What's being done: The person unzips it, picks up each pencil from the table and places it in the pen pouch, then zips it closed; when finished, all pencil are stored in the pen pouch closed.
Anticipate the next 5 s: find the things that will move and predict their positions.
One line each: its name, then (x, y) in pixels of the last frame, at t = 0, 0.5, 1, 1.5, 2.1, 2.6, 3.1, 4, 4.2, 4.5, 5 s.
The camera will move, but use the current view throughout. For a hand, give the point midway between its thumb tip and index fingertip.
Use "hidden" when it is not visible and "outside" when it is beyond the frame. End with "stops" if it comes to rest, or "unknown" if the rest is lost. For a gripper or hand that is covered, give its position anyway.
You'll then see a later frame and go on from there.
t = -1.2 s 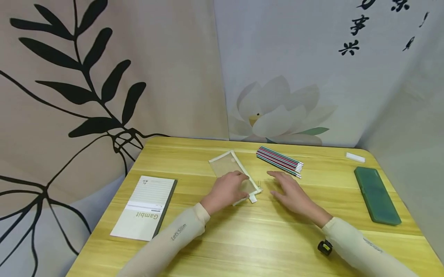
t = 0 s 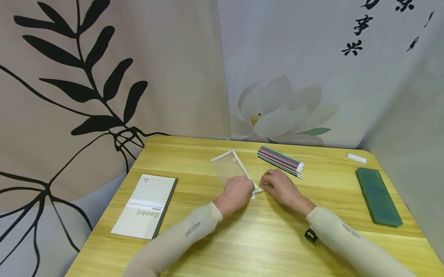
left hand: (244, 194) (237, 192) (234, 190) (234, 196) (232, 204) (235, 205) (236, 199) (229, 190) stops
right hand: (257, 186) (251, 186) (245, 178) (244, 170) (243, 161) (243, 154) (246, 153) (246, 161) (244, 164) stops

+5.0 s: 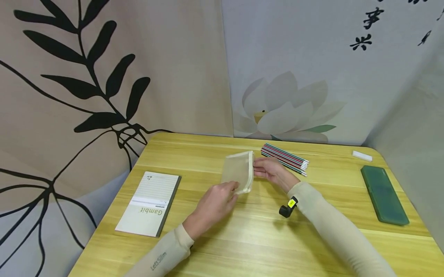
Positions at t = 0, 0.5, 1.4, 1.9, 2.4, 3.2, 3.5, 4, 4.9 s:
translucent mesh zip pouch: (238, 172) (236, 184) (235, 182) (235, 178) stops
left hand: (235, 190) (234, 161) (239, 163) (232, 162) stops
right hand: (247, 162) (245, 162) (245, 161) (246, 163) (244, 163) (274, 145) (287, 141) (295, 151) (294, 154)

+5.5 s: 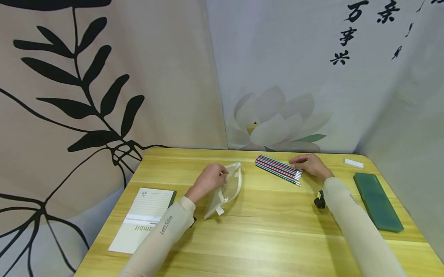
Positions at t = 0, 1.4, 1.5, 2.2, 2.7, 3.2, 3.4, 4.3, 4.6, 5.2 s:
teal striped pencil: (281, 163) (284, 161) (284, 161) (284, 161) (284, 160) (285, 159) (284, 157) (268, 163) (258, 176) (245, 197)
right hand: (286, 164) (283, 162) (283, 162) (283, 162) (282, 162) (283, 162) (284, 158) (264, 163) (254, 176) (241, 196)

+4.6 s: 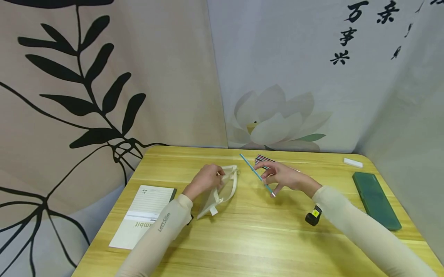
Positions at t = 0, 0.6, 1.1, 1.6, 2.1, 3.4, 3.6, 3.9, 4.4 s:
translucent mesh zip pouch: (221, 192) (220, 193) (220, 195) (220, 195) (222, 204) (225, 210) (225, 210) (226, 205) (226, 204)
teal striped pencil: (257, 175) (245, 195) (241, 194) (240, 195) (239, 196) (235, 197) (235, 199) hidden hidden
left hand: (219, 177) (218, 177) (219, 178) (221, 180) (222, 183) (224, 188) (226, 187) (225, 184) (224, 183)
right hand: (254, 174) (240, 195) (235, 193) (233, 190) (231, 191) (227, 190) (227, 190) (227, 190) (228, 194)

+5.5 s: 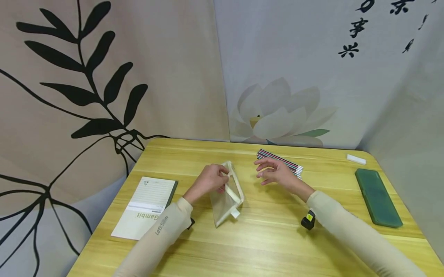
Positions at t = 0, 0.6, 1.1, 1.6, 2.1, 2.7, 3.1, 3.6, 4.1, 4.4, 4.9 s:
black striped pencil: hidden hidden hidden (281, 158) (281, 158) (283, 158) (283, 157) (284, 157) (285, 156) (285, 153) (285, 147)
right hand: (253, 169) (283, 153) (290, 155) (287, 156) (285, 155) (284, 157) (284, 158) (284, 159) (285, 158) (285, 156) (283, 151)

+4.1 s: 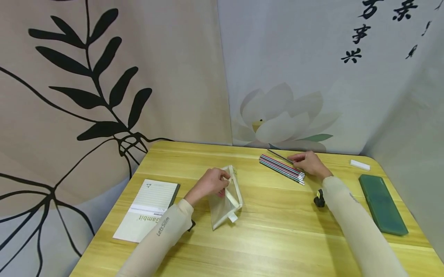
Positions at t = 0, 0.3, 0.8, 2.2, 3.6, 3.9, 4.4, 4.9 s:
black striped pencil: (287, 160) (288, 157) (288, 151) (251, 194) (243, 193) (243, 195) hidden hidden
left hand: (226, 181) (226, 180) (226, 180) (226, 181) (234, 182) (235, 183) (233, 181) (229, 176)
right hand: (287, 162) (288, 160) (285, 155) (246, 191) (236, 184) (235, 187) stops

